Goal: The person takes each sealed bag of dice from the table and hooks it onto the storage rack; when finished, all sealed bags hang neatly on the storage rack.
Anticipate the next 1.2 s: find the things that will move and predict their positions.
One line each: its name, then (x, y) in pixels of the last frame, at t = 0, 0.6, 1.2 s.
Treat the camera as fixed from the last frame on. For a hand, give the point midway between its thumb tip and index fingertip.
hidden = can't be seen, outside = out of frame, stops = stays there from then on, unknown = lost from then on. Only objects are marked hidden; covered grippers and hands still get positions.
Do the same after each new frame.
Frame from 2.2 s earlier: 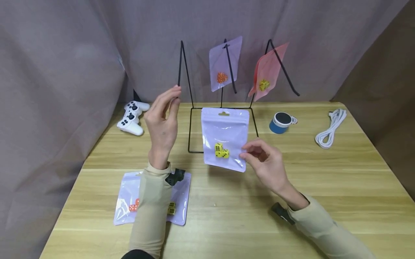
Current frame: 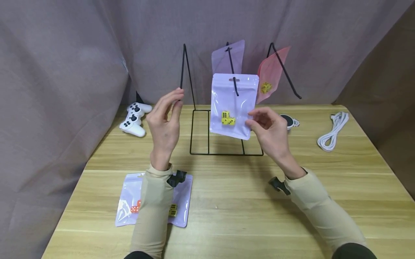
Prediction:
purple bag with yellow dice: (233, 106) (232, 95) hidden
right hand: (254, 118) (251, 106) unknown

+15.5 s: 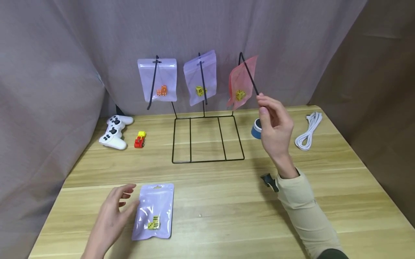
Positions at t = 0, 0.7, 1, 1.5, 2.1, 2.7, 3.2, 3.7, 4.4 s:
purple bag with yellow dice: (154, 211) (154, 211) (155, 211) (153, 210) (153, 204) (156, 186) (160, 167) (158, 156) (153, 139)
left hand: (145, 192) (148, 211) (151, 214) (150, 215) (149, 208) (152, 196) (155, 180) (152, 172) (148, 155)

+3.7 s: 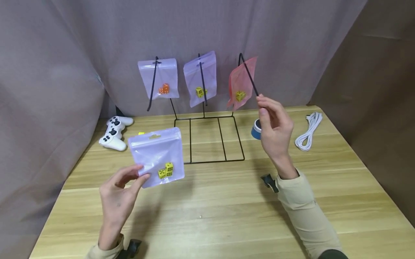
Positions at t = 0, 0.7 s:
purple bag with yellow dice: (158, 157) (153, 140)
left hand: (152, 173) (148, 157)

